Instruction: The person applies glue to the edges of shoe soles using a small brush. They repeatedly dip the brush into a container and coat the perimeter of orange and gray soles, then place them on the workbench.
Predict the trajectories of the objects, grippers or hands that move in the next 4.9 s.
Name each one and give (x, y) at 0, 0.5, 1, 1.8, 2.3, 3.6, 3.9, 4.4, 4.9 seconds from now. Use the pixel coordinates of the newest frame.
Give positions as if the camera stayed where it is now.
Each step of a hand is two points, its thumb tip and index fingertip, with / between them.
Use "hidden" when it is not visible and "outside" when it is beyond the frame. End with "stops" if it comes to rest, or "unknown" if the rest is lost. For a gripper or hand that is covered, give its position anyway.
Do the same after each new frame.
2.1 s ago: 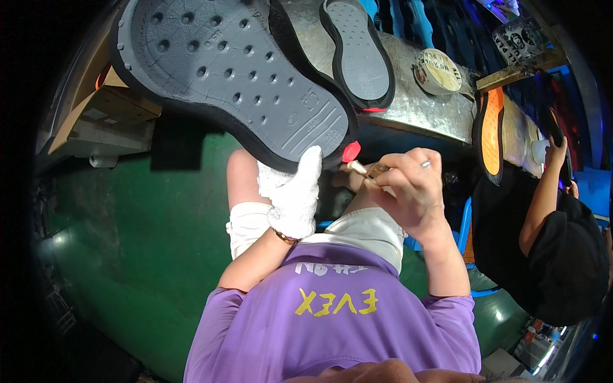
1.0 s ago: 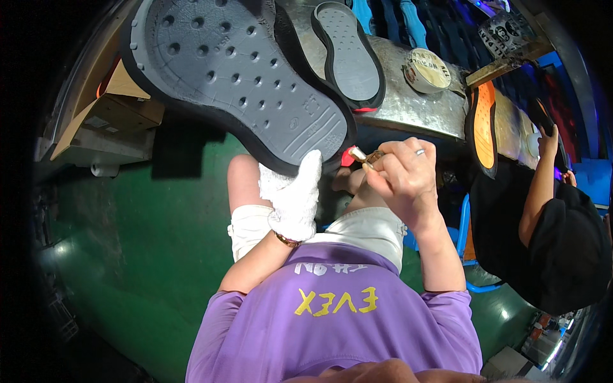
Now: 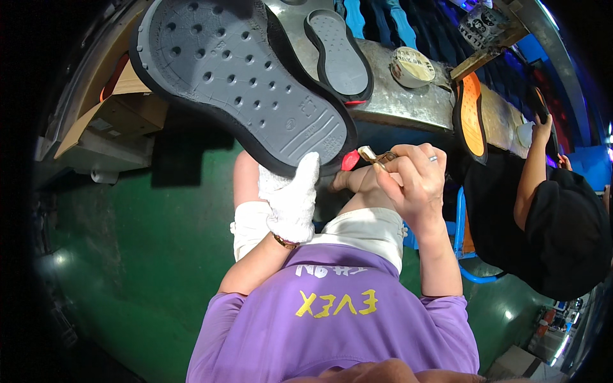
gray and black shoe sole with red tread: (247, 82) (245, 83) (248, 82) (213, 98) (121, 173) (266, 72) (269, 74) (269, 74) (267, 67)
small glue brush: (376, 158) (355, 185) (380, 160) (360, 183) (327, 195) stops
left hand: (312, 156)/(300, 136) (313, 157)/(317, 142) (313, 156)/(307, 138) (195, 140)/(217, 122) (152, 226)/(150, 197) (236, 90)/(235, 88) (220, 118)/(224, 114) (260, 154)/(244, 141) (245, 112)/(249, 89)
right hand: (379, 170)/(390, 169) (363, 196)/(372, 196) (382, 176)/(392, 174) (367, 191)/(376, 191) (331, 191)/(339, 195) (330, 186)/(335, 190) stops

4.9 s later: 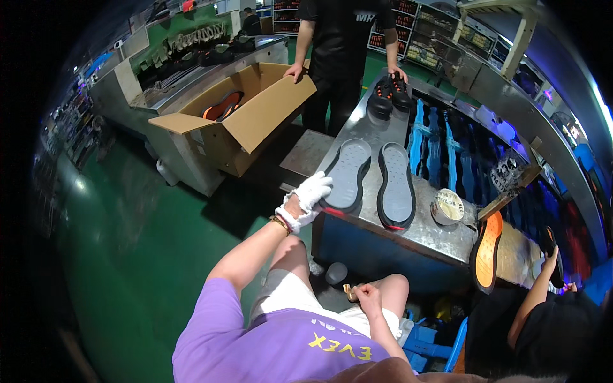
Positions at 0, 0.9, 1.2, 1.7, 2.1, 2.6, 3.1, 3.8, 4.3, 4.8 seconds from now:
gray and black shoe sole with red tread: (345, 177) (295, 157) (301, 155) (313, 142) (350, 147) (339, 133) (327, 126) (319, 144) (324, 125) (340, 175)
small glue brush: (351, 292) (350, 293) (351, 294) (347, 293) (347, 294) (349, 206) (342, 144) (327, 160) (350, 232) (350, 279)
left hand: (317, 203)/(328, 189) (253, 120)/(259, 113) (256, 120)/(260, 115) (296, 137)/(290, 128) (344, 143)/(338, 133) (336, 115)/(328, 108) (320, 111)/(307, 106) (294, 132)/(298, 124) (311, 135)/(307, 116) (314, 201)/(333, 194)
right hand: (354, 288)/(357, 293) (353, 288)/(357, 293) (353, 289)/(357, 295) (351, 290)/(354, 296) (351, 291)/(354, 296) (362, 206)/(362, 209) (356, 145)/(351, 148) (342, 161)/(336, 166) (361, 231)/(357, 234) (354, 274)/(354, 279)

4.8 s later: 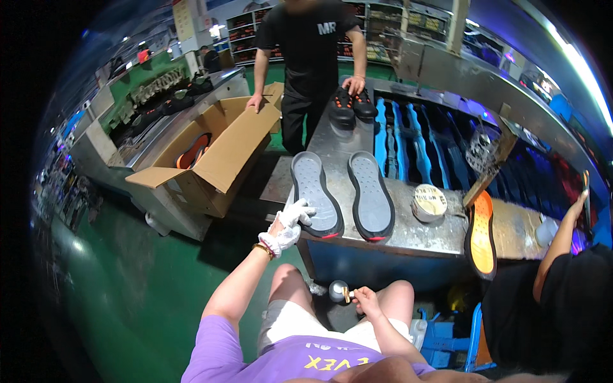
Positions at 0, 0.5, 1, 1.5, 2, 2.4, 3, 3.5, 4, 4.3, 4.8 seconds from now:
small glue brush: (350, 295) (344, 304) (343, 307) (343, 307) (345, 307) (342, 307) (342, 309) (344, 308) (338, 307) stops
left hand: (293, 228)/(309, 217) (312, 275)/(315, 277) (322, 287)/(323, 286) (323, 292)/(323, 289) stops
right hand: (353, 290)/(354, 294) (346, 298)/(351, 303) (345, 302)/(350, 306) (345, 303)/(349, 306) (346, 303)/(350, 305) (344, 302)/(349, 305) (343, 303)/(349, 306) (346, 303)/(351, 305) (340, 303)/(346, 306) stops

